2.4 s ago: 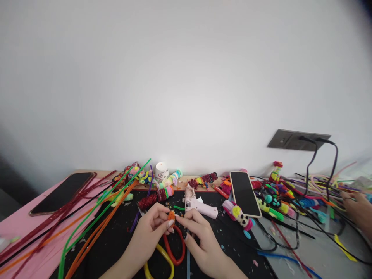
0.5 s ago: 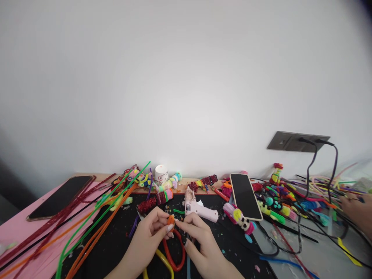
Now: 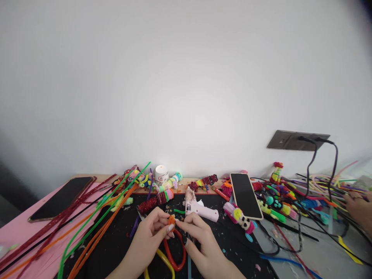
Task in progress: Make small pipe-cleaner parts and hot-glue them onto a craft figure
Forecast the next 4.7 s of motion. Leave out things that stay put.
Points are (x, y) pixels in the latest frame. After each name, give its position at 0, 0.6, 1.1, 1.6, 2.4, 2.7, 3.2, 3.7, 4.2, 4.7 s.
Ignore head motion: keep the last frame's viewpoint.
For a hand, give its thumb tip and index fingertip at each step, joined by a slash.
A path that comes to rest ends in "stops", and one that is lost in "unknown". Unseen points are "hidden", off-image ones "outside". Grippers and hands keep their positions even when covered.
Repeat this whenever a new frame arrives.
left hand: (174, 224)/(171, 224) (174, 223)/(171, 222) (174, 223)/(170, 223) (174, 225)/(169, 223) (173, 226)/(170, 225) (173, 224)/(172, 223) (172, 223)/(172, 213) (171, 223)/(177, 214) stops

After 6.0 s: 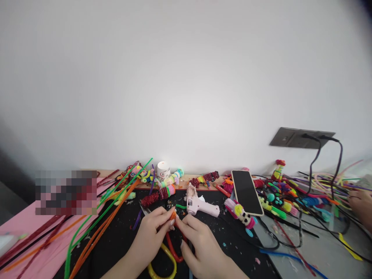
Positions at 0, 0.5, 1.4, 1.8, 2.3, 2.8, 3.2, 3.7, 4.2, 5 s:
small orange pipe-cleaner coil: (174, 215) (173, 213) (171, 207) (171, 207) (175, 211) (178, 218) stops
left hand: (173, 219)/(182, 211) (173, 217)/(181, 209) (172, 211)/(172, 201) (171, 212)/(171, 200) (173, 216)/(173, 201) (175, 221)/(176, 201) (175, 221)/(179, 205) (175, 223)/(180, 208) (175, 222)/(179, 207) (175, 217)/(172, 239)
right hand: (185, 242)/(172, 226) (185, 235)/(173, 219) (197, 210)/(204, 224) (197, 208)/(202, 220) (199, 209)/(198, 222) (191, 221)/(180, 214) (188, 222)/(179, 218) (188, 223)/(180, 223) stops

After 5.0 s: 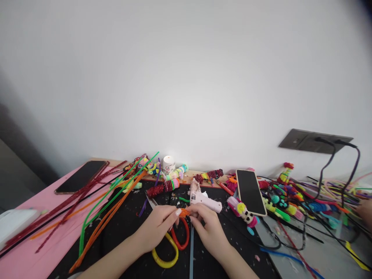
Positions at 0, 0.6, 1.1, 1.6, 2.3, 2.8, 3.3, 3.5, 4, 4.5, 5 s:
small orange pipe-cleaner coil: (184, 212) (183, 214) (184, 214) (184, 215) (185, 219) (187, 218) (186, 214) (187, 218) (186, 220) (187, 216) (186, 219)
left hand: (179, 209)/(176, 228) (180, 209)/(175, 232) (181, 209)/(177, 232) (181, 210)/(177, 234) (183, 214)/(177, 237) (183, 214)/(176, 237) (181, 210)/(176, 233) (182, 213)/(177, 237) (182, 217)/(179, 239) (181, 212)/(177, 234) (183, 216)/(178, 238)
right hand: (192, 216)/(185, 214) (191, 218)/(182, 214) (192, 218)/(184, 219) (192, 217)/(185, 220) (190, 214)/(192, 228) (192, 213)/(190, 227) (198, 206)/(201, 222) (193, 210)/(194, 224) (190, 215)/(194, 228) (194, 210)/(192, 223) (190, 214)/(194, 231)

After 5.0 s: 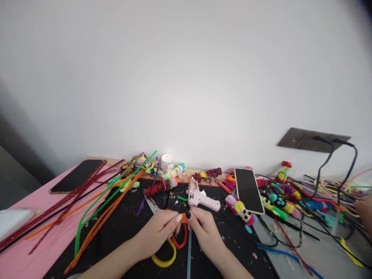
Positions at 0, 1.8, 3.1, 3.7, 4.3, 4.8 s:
small orange pipe-cleaner coil: (184, 219) (185, 181) (188, 179) stops
left hand: (180, 215)/(175, 238) (182, 177)/(179, 189) (187, 173)/(184, 189) (187, 172)/(181, 189) (186, 172)/(184, 190) (187, 174)/(185, 189)
right hand: (188, 213)/(192, 230) (190, 175)/(188, 189) unknown

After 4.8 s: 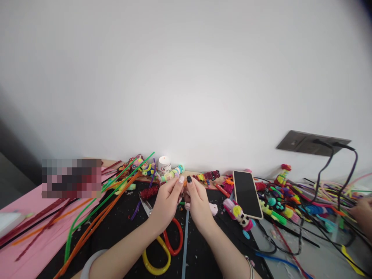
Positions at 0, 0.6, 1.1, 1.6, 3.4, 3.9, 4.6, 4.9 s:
small orange pipe-cleaner coil: (185, 182) (186, 190) (185, 183) (186, 190) (197, 178) (183, 199) (188, 195) (187, 196)
left hand: (184, 178)/(180, 193) (187, 182)/(177, 198) (183, 176)/(176, 192) (184, 178)/(174, 195) (149, 164)/(142, 170) (162, 159)/(170, 171) (175, 190)/(179, 179) (184, 217)/(192, 182)
right hand: (189, 178)/(187, 190) (189, 183)/(193, 196) (189, 179)/(194, 194) (189, 181)/(194, 196) (203, 176)/(204, 188) (184, 193)/(191, 197) (183, 184)/(189, 184) (182, 185)/(188, 185)

